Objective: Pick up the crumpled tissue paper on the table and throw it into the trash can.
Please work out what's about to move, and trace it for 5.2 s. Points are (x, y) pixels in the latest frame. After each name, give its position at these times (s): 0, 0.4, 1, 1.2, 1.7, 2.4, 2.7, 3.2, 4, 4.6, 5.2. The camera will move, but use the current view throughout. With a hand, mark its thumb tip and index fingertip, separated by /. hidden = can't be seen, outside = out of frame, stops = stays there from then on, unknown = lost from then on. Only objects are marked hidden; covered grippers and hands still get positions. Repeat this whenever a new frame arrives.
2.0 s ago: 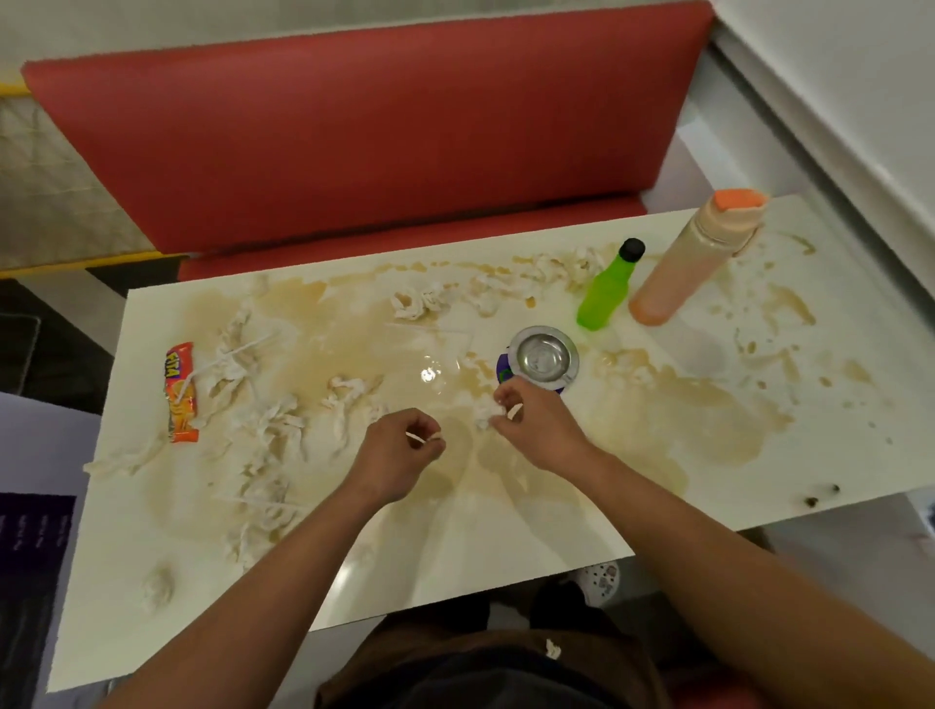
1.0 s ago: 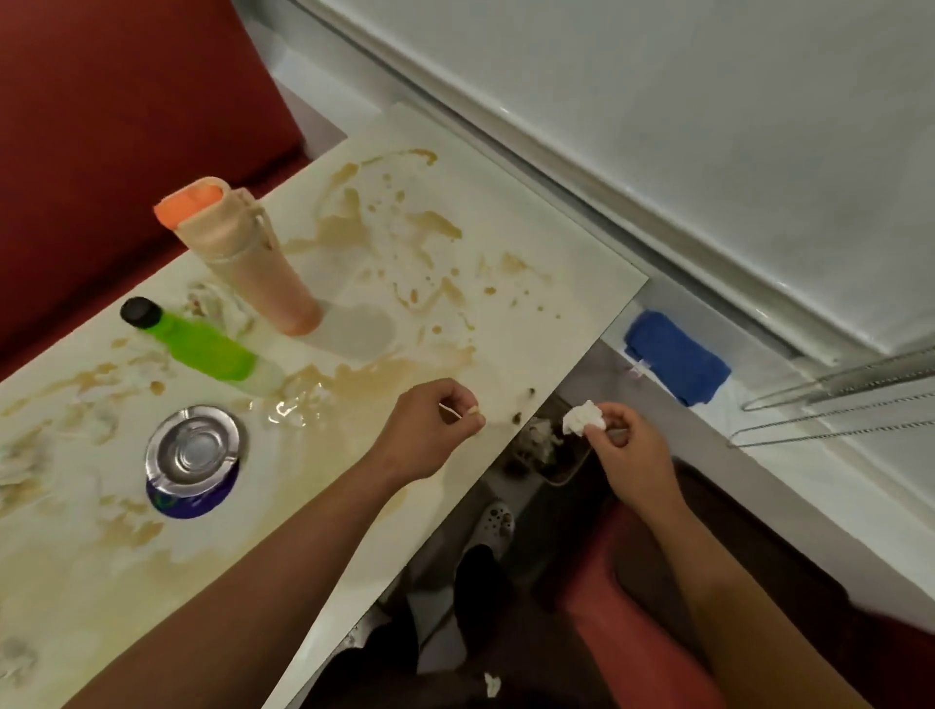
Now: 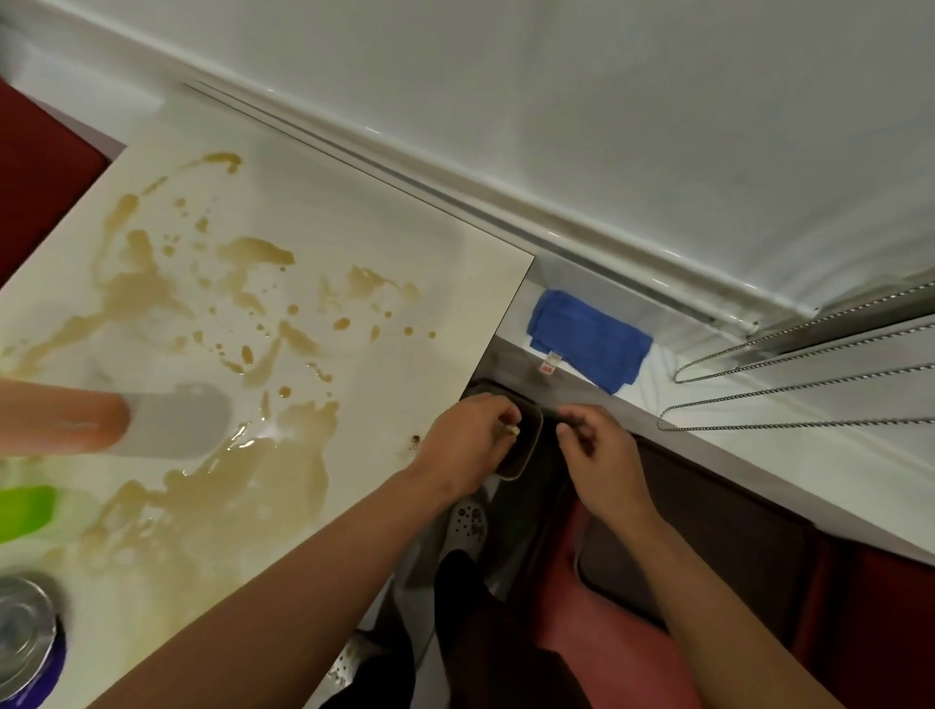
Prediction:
left hand: (513, 434)/(518, 416) (477, 435)/(483, 412) (216, 626)/(211, 589) outside outside outside outside outside outside outside outside
right hand: (560, 428)/(556, 411) (553, 435)/(546, 416) (290, 584)/(271, 563) outside/(137, 702) outside outside outside outside outside outside outside

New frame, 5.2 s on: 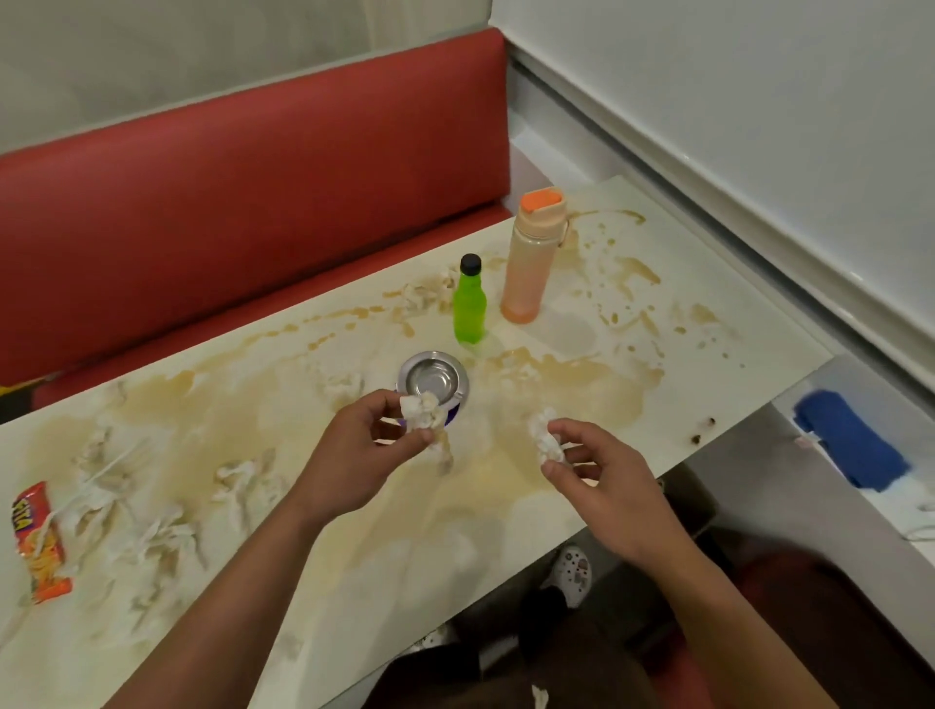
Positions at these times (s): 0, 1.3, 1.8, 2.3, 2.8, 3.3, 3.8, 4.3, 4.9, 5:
crumpled stained tissue: (424, 414) (767, 432) (756, 439) (786, 434) (756, 456) hidden hidden hidden hidden hidden
crumpled white tissue: (546, 437) (737, 473) hidden hidden hidden hidden hidden hidden hidden hidden
left hand: (432, 434)/(425, 416) (770, 439)/(765, 426) (761, 448)/(757, 437) (795, 441)/(795, 432) (752, 437)/(740, 395) (725, 406)/(712, 379) (584, 385)/(570, 362) (445, 362)/(439, 342) (424, 311)/(422, 276) (417, 315)/(425, 283)
right hand: (547, 463)/(545, 429) (745, 485)/(738, 474) (765, 469)/(761, 451) (787, 449)/(781, 431) (755, 463)/(758, 448) (754, 459)/(749, 441) (687, 371)/(674, 347) (526, 337)/(513, 316) (452, 294)/(445, 260) (452, 295)/(445, 264)

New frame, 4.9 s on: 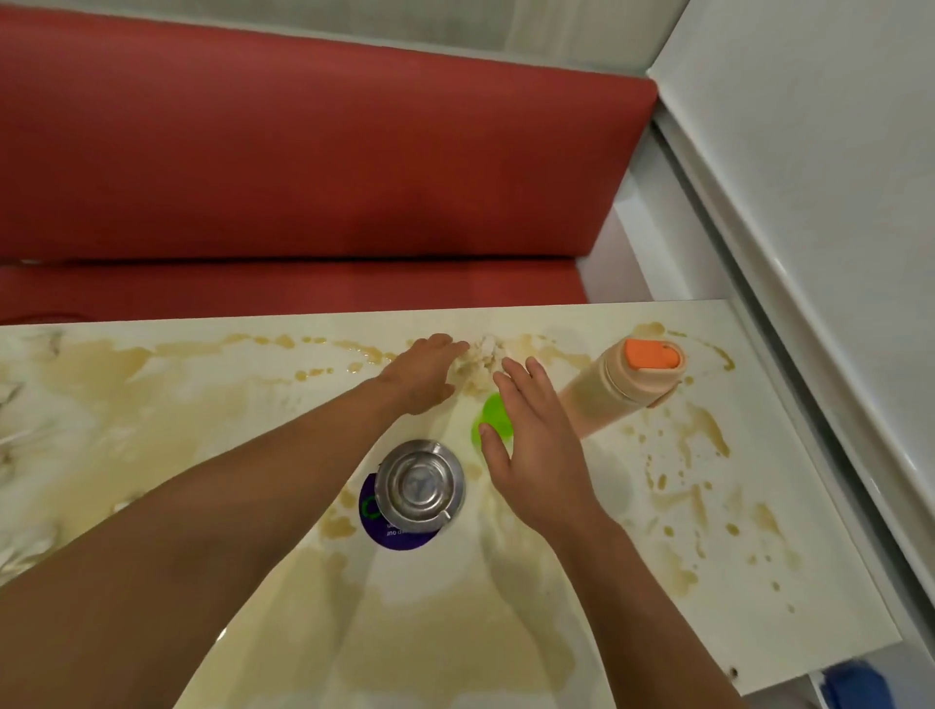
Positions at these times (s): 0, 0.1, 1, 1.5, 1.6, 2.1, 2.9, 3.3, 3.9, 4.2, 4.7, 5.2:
crumpled white tissue wad: (459, 360) (460, 358) (409, 395) (454, 403) (481, 394) (502, 394) (550, 420) (628, 497) (887, 702) outside outside hidden
crumpled stained tissue: (486, 355) (486, 355) (486, 355) (486, 355) (486, 355) (497, 368) (435, 357) (439, 400) (681, 590) (772, 707) outside outside
left hand: (447, 388)/(461, 343) (436, 387)/(461, 352) (426, 416)/(419, 379) (443, 388)/(452, 378) (441, 357)/(453, 364) (486, 393)/(491, 354) (434, 368)/(424, 367) (454, 430)/(450, 417) (767, 661)/(762, 640) outside outside outside
right hand: (489, 422)/(498, 370) (489, 423)/(496, 375) (474, 418)/(482, 375) (464, 416)/(463, 380) (490, 402)/(487, 364) (516, 403)/(508, 371) (556, 428)/(542, 392) (620, 497)/(613, 458) (850, 695)/(862, 657) outside outside outside/(768, 708)

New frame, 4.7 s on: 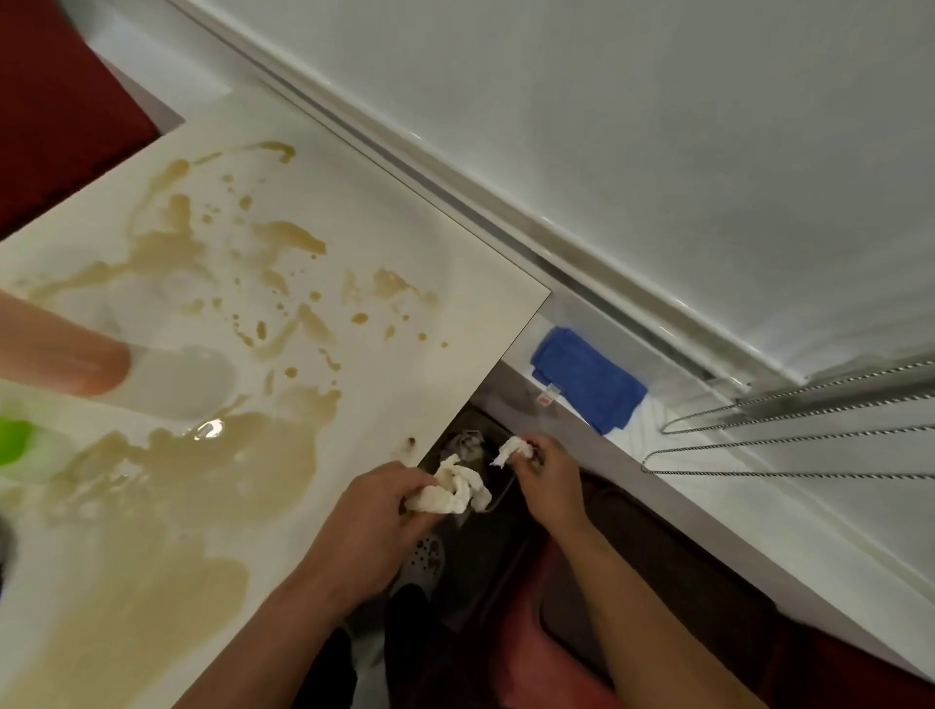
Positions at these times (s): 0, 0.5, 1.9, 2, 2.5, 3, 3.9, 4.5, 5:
crumpled stained tissue: (451, 490) (459, 471) (488, 440) (481, 445) hidden hidden hidden hidden hidden
left hand: (446, 508)/(451, 493) (453, 492)/(454, 479) (404, 471)/(441, 410) (403, 475)/(438, 412) (394, 489)/(396, 441) (143, 638)/(137, 578) outside outside outside
right hand: (514, 456)/(517, 440) (488, 444)/(490, 428) (491, 451)/(491, 431) (492, 459)/(494, 431) (472, 473)/(470, 445) (249, 522)/(236, 490) outside outside outside

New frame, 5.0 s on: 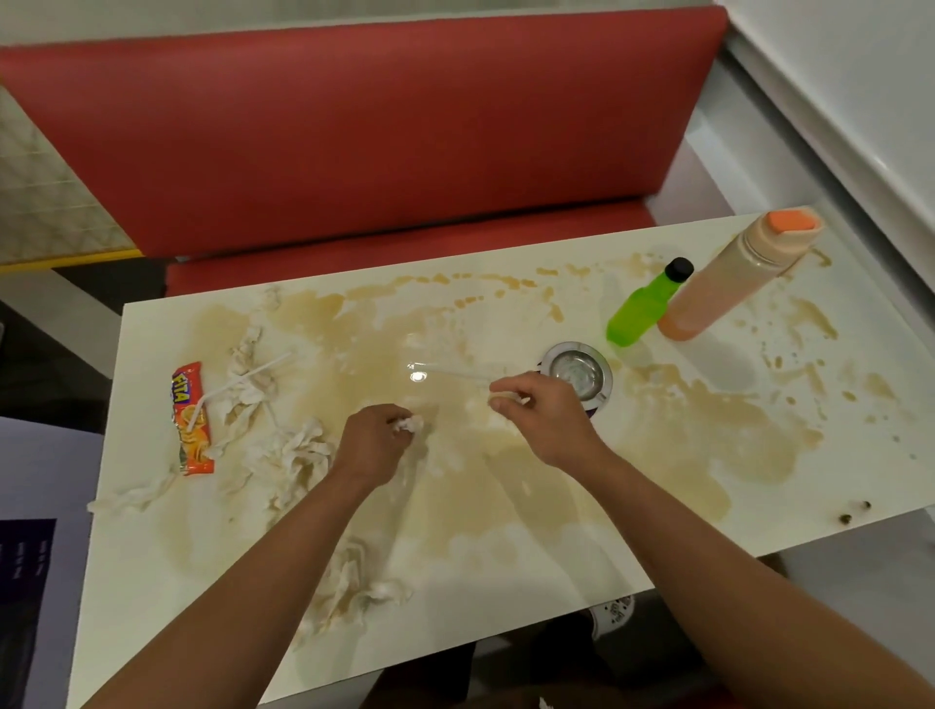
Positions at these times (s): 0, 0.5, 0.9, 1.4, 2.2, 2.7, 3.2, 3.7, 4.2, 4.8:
twisted soggy tissue: (409, 424) (526, 431) (652, 440) (890, 472) outside (884, 563) hidden hidden hidden hidden
small wet tissue piece: (507, 398) (555, 428) (675, 441) (917, 478) outside (894, 566) hidden hidden hidden hidden
left hand: (407, 432)/(409, 421) (538, 442)/(533, 401) (654, 455)/(647, 369) (881, 477)/(879, 419) (908, 540)/(910, 475) (897, 537)/(893, 480) (873, 520)/(867, 462) (757, 511)/(741, 456) (465, 548)/(451, 496) (309, 596)/(304, 543)
right hand: (494, 401)/(491, 390) (542, 426)/(541, 416) (663, 446)/(664, 437) (888, 479)/(898, 463) outside (883, 565)/(901, 553) outside (836, 496)/(823, 468) (569, 511)/(555, 482) (366, 596)/(351, 557)

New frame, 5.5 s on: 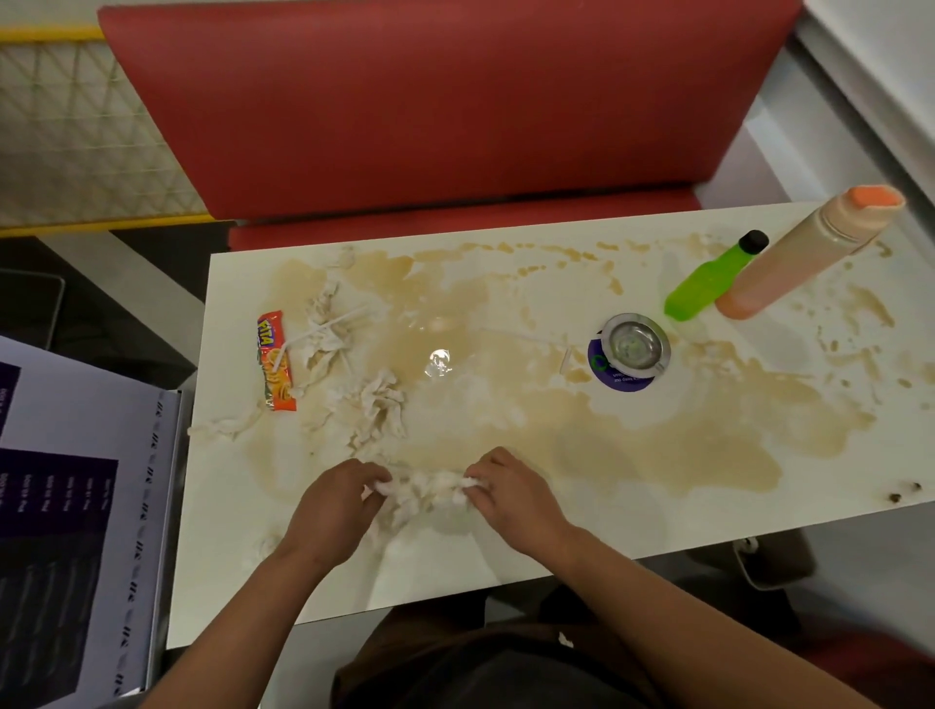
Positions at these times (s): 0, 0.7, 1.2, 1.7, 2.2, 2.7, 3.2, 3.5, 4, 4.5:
large crumpled tissue clump: (432, 491) (524, 455) (619, 436) (780, 432) outside outside outside (882, 554) hidden hidden
small torn white tissue piece: (386, 487) (448, 444) (529, 420) (694, 403) outside outside outside (894, 537) hidden hidden
left hand: (382, 494)/(389, 479) (450, 450)/(451, 449) (531, 428)/(533, 433) (696, 410)/(698, 409) outside outside outside (897, 541)/(897, 541) (890, 557)/(880, 527) outside
right hand: (470, 485)/(465, 476) (543, 458)/(537, 459) (644, 440)/(636, 433) (808, 437)/(800, 429) outside outside outside (895, 560)/(887, 557) (915, 584)/(908, 571) outside

